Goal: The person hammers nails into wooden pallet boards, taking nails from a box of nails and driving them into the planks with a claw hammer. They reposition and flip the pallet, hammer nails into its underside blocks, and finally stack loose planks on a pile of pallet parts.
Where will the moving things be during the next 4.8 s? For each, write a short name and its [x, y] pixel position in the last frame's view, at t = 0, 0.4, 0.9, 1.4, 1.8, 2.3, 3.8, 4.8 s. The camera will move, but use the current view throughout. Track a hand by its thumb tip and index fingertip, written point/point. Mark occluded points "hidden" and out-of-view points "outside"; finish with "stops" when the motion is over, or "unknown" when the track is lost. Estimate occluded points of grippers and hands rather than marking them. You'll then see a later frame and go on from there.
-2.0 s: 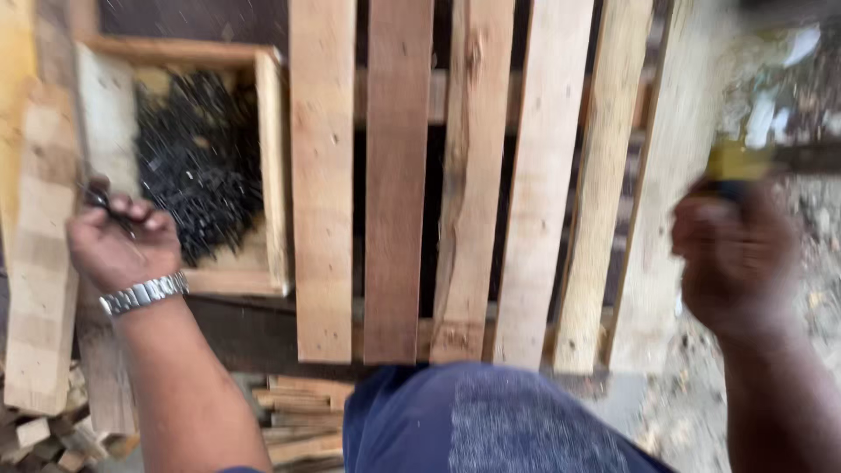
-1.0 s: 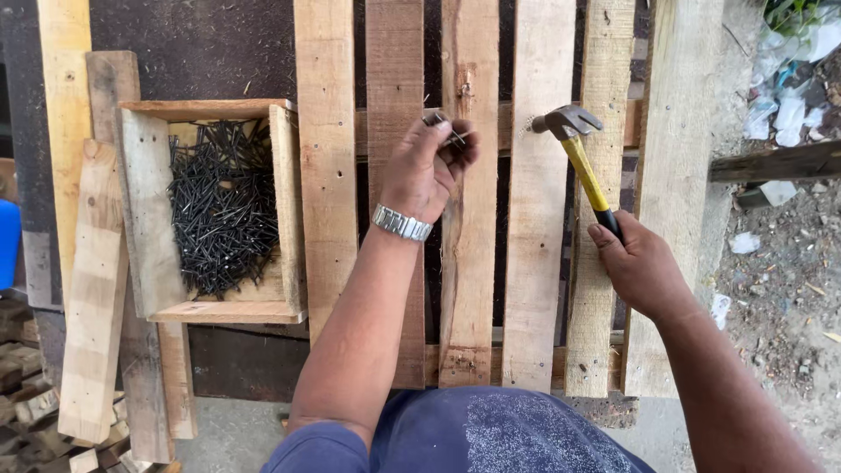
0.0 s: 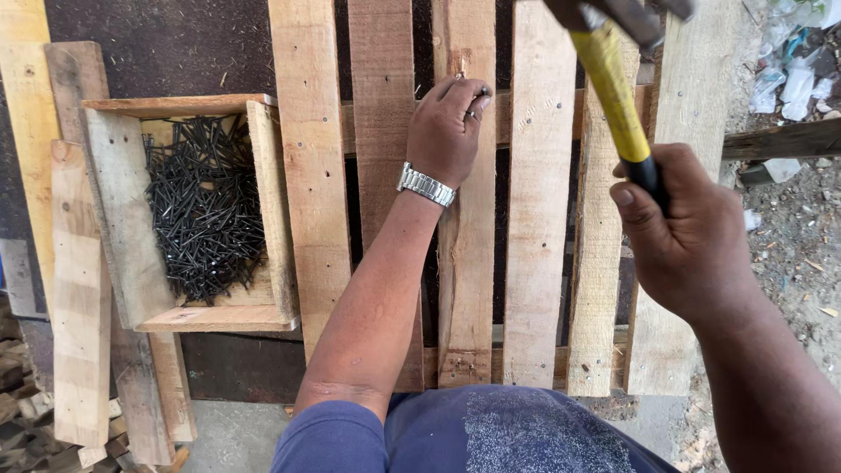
claw hammer with yellow and black handle: [615, 95] [548, 147] [579, 119] [705, 262] [742, 246] [535, 174] [493, 181] [701, 283]
handful of dark nails: [476, 102] [471, 110] [369, 184] [366, 250] [359, 174] [420, 139] [334, 154] [240, 181]
left hand: [483, 94]/[484, 90] [485, 108]/[478, 106] [359, 158]/[373, 143] [358, 241]/[361, 232] [380, 171]/[383, 164] [437, 134]/[434, 126] [356, 149]/[351, 136] [249, 185]/[256, 172]
right hand: [625, 194]/[633, 188] [590, 209]/[604, 213] [589, 200]/[592, 201] [703, 252]/[639, 237] [602, 209]/[592, 211] [560, 240]/[569, 249] [546, 244]/[549, 261] [532, 241]/[533, 234]

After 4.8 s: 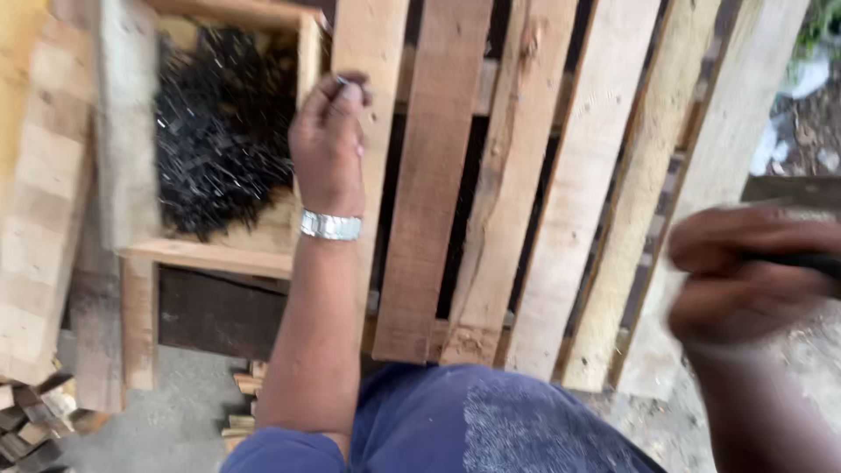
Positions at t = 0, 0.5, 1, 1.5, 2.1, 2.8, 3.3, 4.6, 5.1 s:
claw hammer with yellow and black handle: [808, 263] [570, 161] [627, 52] [668, 70] [523, 118] [642, 154] [509, 135] [496, 113] [770, 2]
handful of dark nails: [344, 87] [386, 77] [460, 56] [454, 53] [371, 181] [343, 211] [351, 170] hidden hidden
left hand: [355, 92]/[362, 81] [409, 68]/[410, 61] [460, 59]/[464, 55] [466, 49]/[458, 31] [371, 191]/[383, 177] [347, 215]/[352, 197] [365, 179]/[370, 164] [428, 192]/[379, 159] [409, 195]/[371, 176]
right hand: [628, 208]/[620, 205] [585, 226]/[598, 246] [632, 167]/[630, 168] [612, 141]/[607, 136] [569, 200]/[583, 203] [572, 175]/[557, 164] [527, 193]/[545, 192] [546, 177]/[561, 176] [639, 144]/[625, 140]

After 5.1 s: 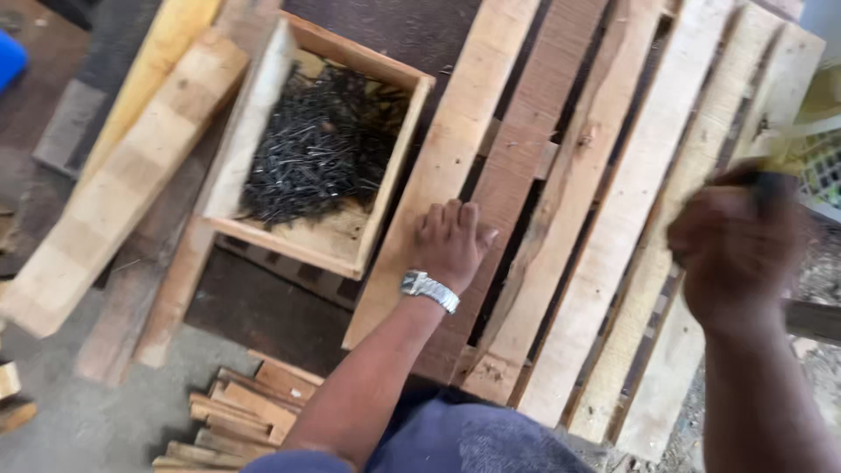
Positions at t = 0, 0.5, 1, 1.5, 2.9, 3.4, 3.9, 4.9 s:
claw hammer with yellow and black handle: [792, 147] [724, 224] [600, 403] outside outside outside outside outside
left hand: [492, 229]/[467, 208] [498, 230]/[474, 211] [480, 258]/[473, 255] outside outside outside outside outside
right hand: [698, 217]/[690, 212] [651, 224]/[626, 232] [597, 472]/outside outside outside outside outside outside

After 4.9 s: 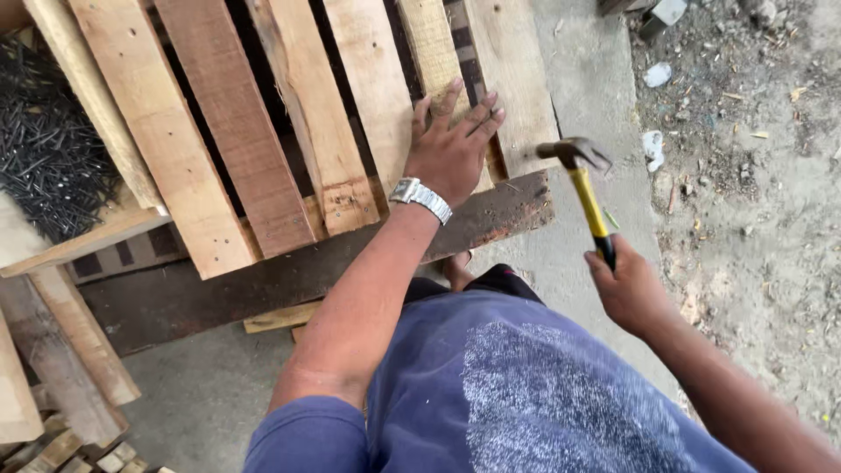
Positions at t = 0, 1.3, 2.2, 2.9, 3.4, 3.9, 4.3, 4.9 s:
claw hammer with yellow and black handle: [589, 204] [574, 215] [384, 177] [276, 242] [231, 249] [223, 257] [180, 249] [244, 282]
single dark nail: hidden hidden hidden [171, 254] [177, 239] [177, 239] [186, 234] [186, 234]
left hand: [480, 136]/[501, 111] [66, 201]/[42, 187] [50, 185]/[53, 176] [167, 253]/[158, 247] [166, 242]/[150, 238] [164, 245]/[152, 241] [171, 255]/[137, 227] [228, 259]/[183, 222]
right hand: [623, 245]/[627, 250] [548, 246]/[553, 253] [390, 246]/[401, 245] [302, 296]/[318, 276] [262, 297]/[279, 269] [245, 292]/[257, 286] [178, 290]/[191, 280] [272, 296]/[291, 289]

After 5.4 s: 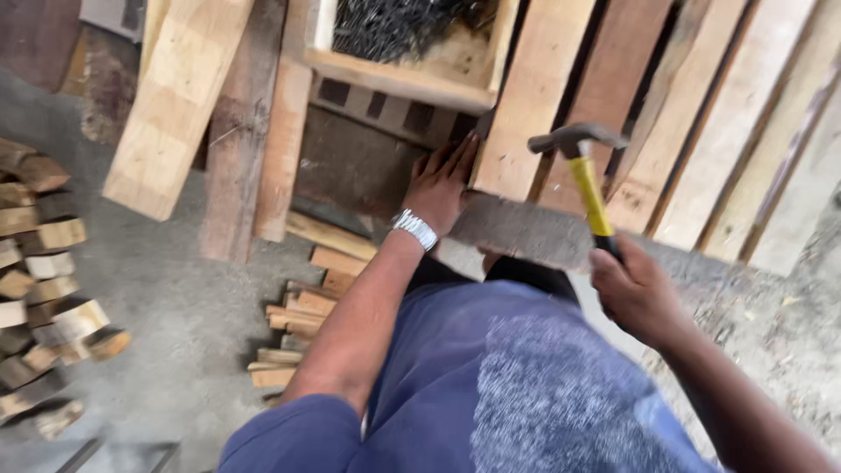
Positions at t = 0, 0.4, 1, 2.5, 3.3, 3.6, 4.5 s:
claw hammer with yellow and black handle: [589, 194] [549, 207] [658, 240] hidden outside outside outside
small bunch of dark nails: hidden hidden hidden hidden [749, 70] outside outside
left hand: [477, 191]/[473, 136] [478, 194]/[475, 137] [468, 186]/[471, 133] outside [747, 50]/[757, 54] outside outside
right hand: [614, 258]/[618, 268] [588, 261]/[595, 259] [619, 237]/[626, 234] unknown

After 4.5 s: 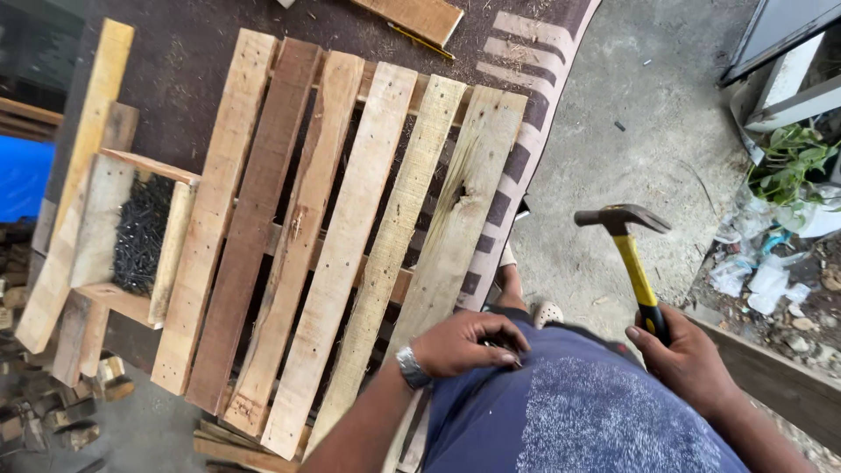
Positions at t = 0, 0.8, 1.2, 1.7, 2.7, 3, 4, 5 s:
claw hammer with yellow and black handle: [635, 271] [616, 155] [596, 142] [608, 112] [567, 128] [558, 152] [588, 118] outside
small bunch of dark nails: [499, 344] [475, 124] [491, 117] [497, 109] [457, 150] [442, 144] [393, 133] [255, 8]
left hand: [510, 360]/[519, 352] [482, 119]/[483, 129] [503, 112]/[497, 104] [506, 109]/[502, 99] [458, 159]/[454, 142] [444, 154]/[444, 133] [377, 117]/[382, 117] [256, 1]/[253, 1]
right hand: [628, 330]/[638, 331] [609, 219]/[619, 224] [606, 196]/[611, 199] [603, 155]/[616, 150] [605, 167]/[616, 174] [579, 182]/[589, 188] [602, 162]/[624, 166] outside

